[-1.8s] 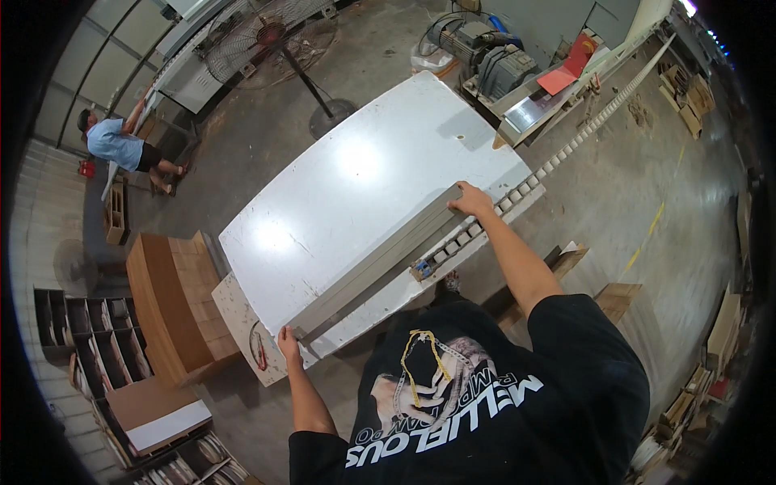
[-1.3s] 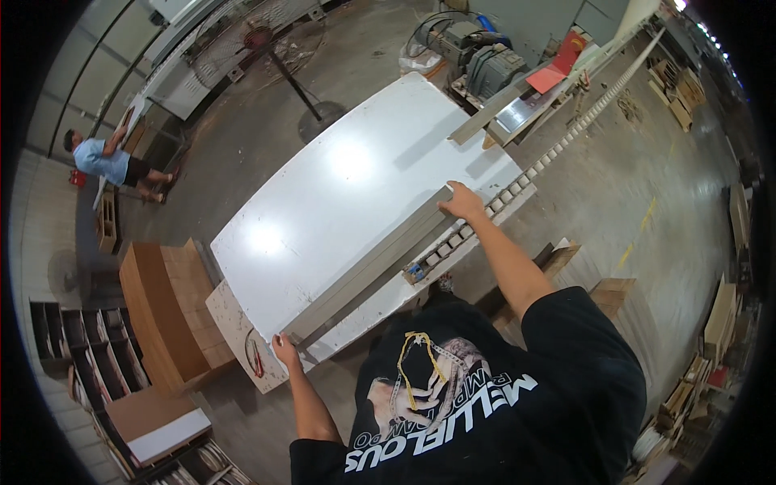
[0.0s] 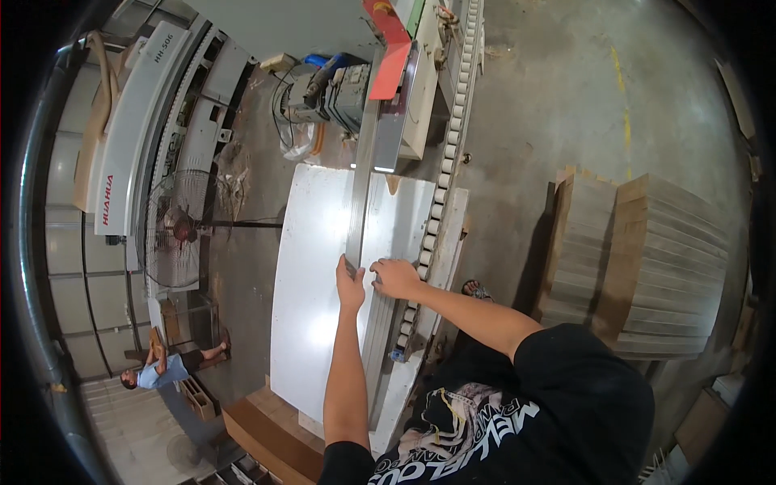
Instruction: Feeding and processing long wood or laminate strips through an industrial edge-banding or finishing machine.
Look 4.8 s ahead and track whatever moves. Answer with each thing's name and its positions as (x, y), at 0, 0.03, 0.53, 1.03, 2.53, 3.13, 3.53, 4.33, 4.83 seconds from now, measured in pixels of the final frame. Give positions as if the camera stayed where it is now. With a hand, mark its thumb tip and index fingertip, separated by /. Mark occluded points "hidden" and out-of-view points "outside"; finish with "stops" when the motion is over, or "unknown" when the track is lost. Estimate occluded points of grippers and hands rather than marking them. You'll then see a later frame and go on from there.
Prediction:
bundle of grey laminate strips: (380, 330) (379, 331) (373, 354) (374, 355) (382, 346) (382, 349) (382, 351) (381, 354) (368, 345)
grey laminate strip: (364, 170) (363, 174) (337, 267) (340, 356) hidden hidden hidden hidden hidden
left hand: (362, 268)/(343, 254) (360, 274)/(342, 261) (355, 364)/(353, 357) (348, 398)/(346, 393) (359, 416)/(355, 418) (360, 417)/(359, 418) (360, 418)/(360, 418) (356, 426)/(358, 423) (349, 332)/(348, 325)
right hand: (375, 285)/(376, 272) (376, 284)/(377, 272) (380, 281)/(380, 270) (390, 292)/(391, 281) (394, 263)/(396, 235) (394, 267)/(396, 237) (396, 265)/(397, 235) (394, 259)/(388, 233) (385, 303)/(381, 295)

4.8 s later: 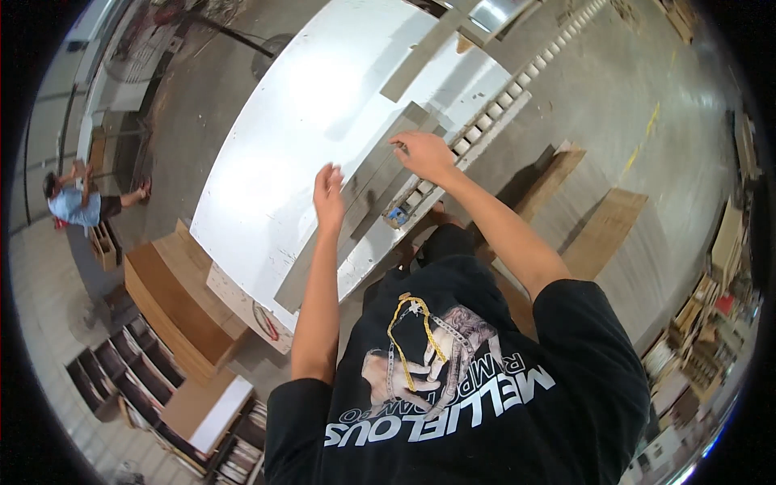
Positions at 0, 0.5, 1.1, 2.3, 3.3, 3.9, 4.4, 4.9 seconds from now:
bundle of grey laminate strips: (354, 194) (370, 184) (351, 198) (350, 204) (353, 203) (341, 220) (347, 220) (274, 257)
grey laminate strip: (430, 46) (453, 42) (358, 137) hidden hidden hidden hidden hidden
left hand: (334, 172)/(331, 165) (385, 92)/(383, 91) (278, 237)/(277, 226) (281, 284)/(275, 283) (283, 286)/(276, 291) (292, 307)/(284, 308) (327, 344)/(320, 344) (327, 320)/(320, 310)
right hand: (400, 151)/(396, 142) (395, 154)/(393, 144) (399, 157)/(398, 139) (409, 117)/(422, 91) (419, 88)/(424, 91) (343, 238)/(320, 204) (348, 231)/(310, 222) (290, 268)/(255, 245)

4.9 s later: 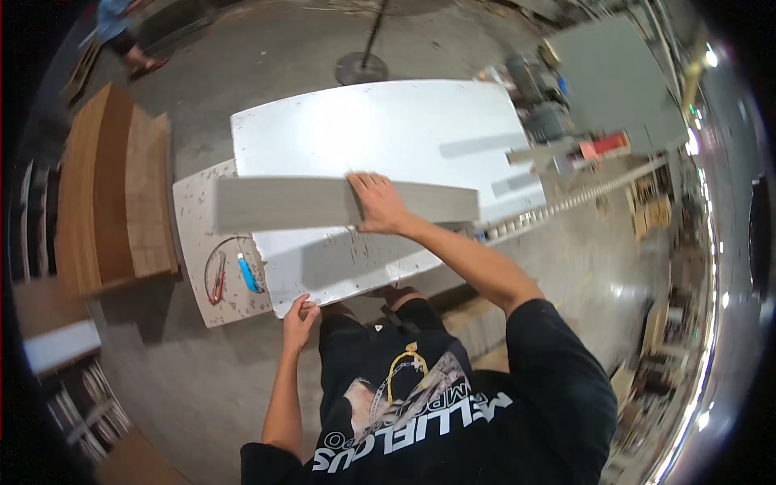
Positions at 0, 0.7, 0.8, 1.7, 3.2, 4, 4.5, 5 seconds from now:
bundle of grey laminate strips: (358, 202) (509, 316) (499, 356) (448, 453) (451, 373) (453, 378) stops
left hand: (316, 309)/(308, 296) (317, 308)/(315, 274) (335, 333)/(333, 298) (439, 392)/(434, 369) (430, 299)/(423, 301) (437, 307)/(428, 305) (413, 303)/(404, 305) (387, 354)/(378, 349)
right hand: (361, 224)/(354, 178) (508, 300)/(509, 283) (501, 342)/(499, 329) (438, 463)/(433, 453) (454, 392)/(451, 377) (459, 395)/(452, 380) (403, 381)/(399, 380) (405, 421)/(398, 418)

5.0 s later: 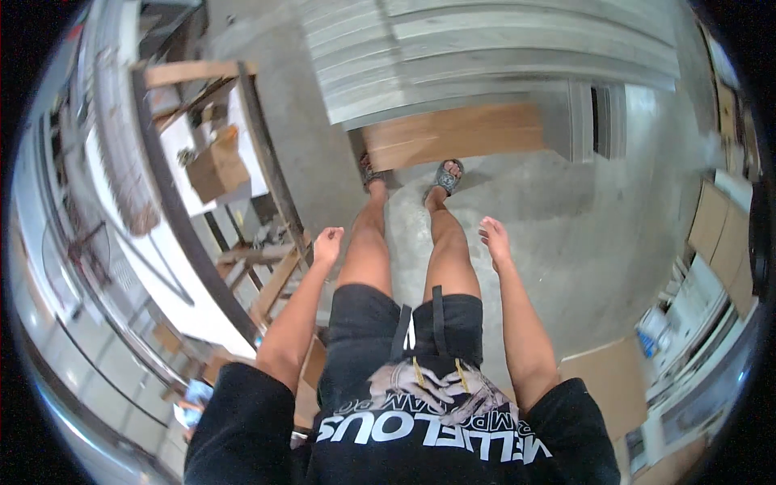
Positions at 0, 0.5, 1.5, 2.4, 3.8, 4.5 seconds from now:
grey laminate strip: (152, 257) (152, 257) (152, 257) (194, 322) (154, 220) (178, 235)
grey laminate strip: hidden hidden (88, 243) (88, 243) (115, 244) (132, 285)
left hand: (342, 227)/(339, 231) (330, 266)/(343, 277) (316, 291)/(340, 279) (214, 303)/(208, 312) (174, 227)/(165, 225) (185, 239)/(175, 243)
right hand: (483, 219)/(482, 218) (543, 228)/(542, 229) (365, 200)/(372, 196) (296, 135)/(308, 134) (239, 116)/(248, 111) (137, 206)/(130, 200)

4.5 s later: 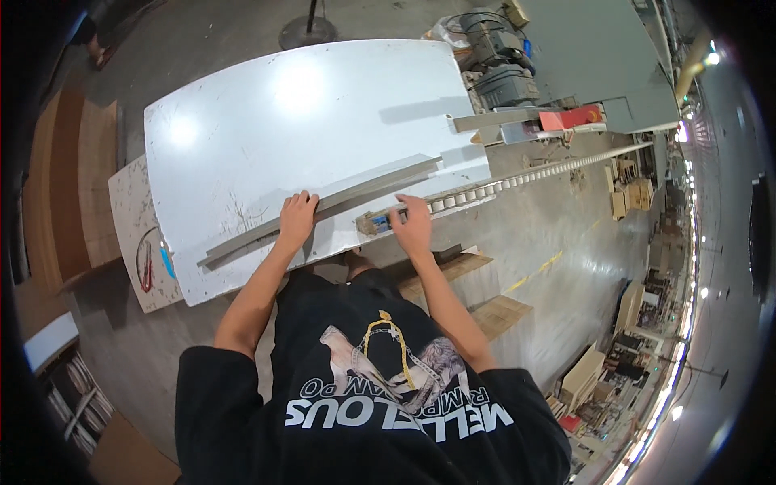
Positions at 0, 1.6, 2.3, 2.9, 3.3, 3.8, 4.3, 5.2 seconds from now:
grey laminate strip: (321, 204) (440, 189) (346, 201) (335, 201) (315, 201) stops
grey laminate strip: (497, 119) (463, 114) (306, 186) (305, 196) hidden hidden hidden hidden
left hand: (317, 217)/(314, 201) (431, 137)/(422, 117) (246, 201)/(234, 204) (272, 230)/(262, 206) (270, 230)/(267, 208) (270, 230)/(269, 207) (234, 230)/(213, 219) (185, 240)/(180, 239)
right hand: (394, 210)/(402, 197) (362, 200)/(366, 191) (372, 200)/(380, 189) (376, 196)/(384, 183) (410, 175)/(418, 164) (412, 175)/(419, 172) (409, 178)/(428, 167) (411, 176)/(426, 164)

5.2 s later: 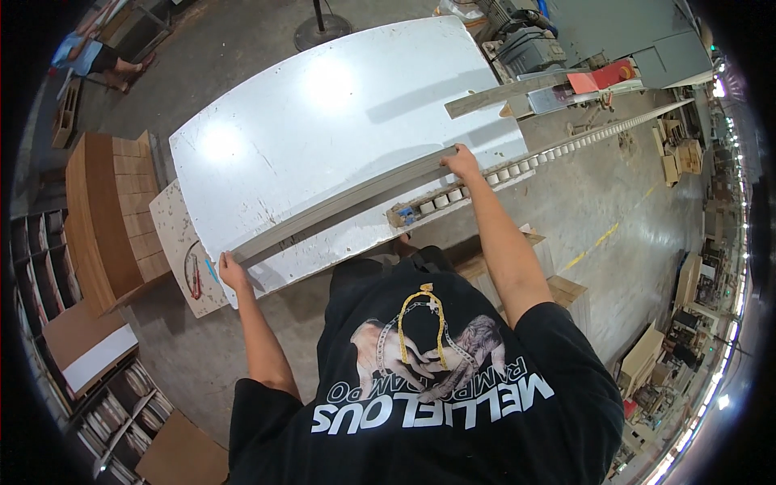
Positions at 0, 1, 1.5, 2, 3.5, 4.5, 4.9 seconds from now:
grey laminate strip: (339, 199) (348, 201) (391, 178) (374, 188) (340, 200) (375, 186) (389, 182)
grey laminate strip: (509, 90) (509, 90) (507, 100) (444, 117) hidden hidden hidden
grey laminate strip: hidden hidden hidden hidden (510, 97) (510, 97) (526, 86)
left hand: (227, 251)/(223, 251) (263, 181)/(255, 177) (433, 132)/(418, 108) (326, 180)/(314, 167) (229, 250)/(224, 248) (398, 149)/(385, 125) (462, 115)/(463, 81)
right hand: (440, 161)/(455, 145) (442, 168)/(455, 160) (436, 169)/(450, 165) (436, 169)/(443, 166) (442, 167)/(457, 146) (447, 155)/(461, 143) (438, 152)/(444, 148)

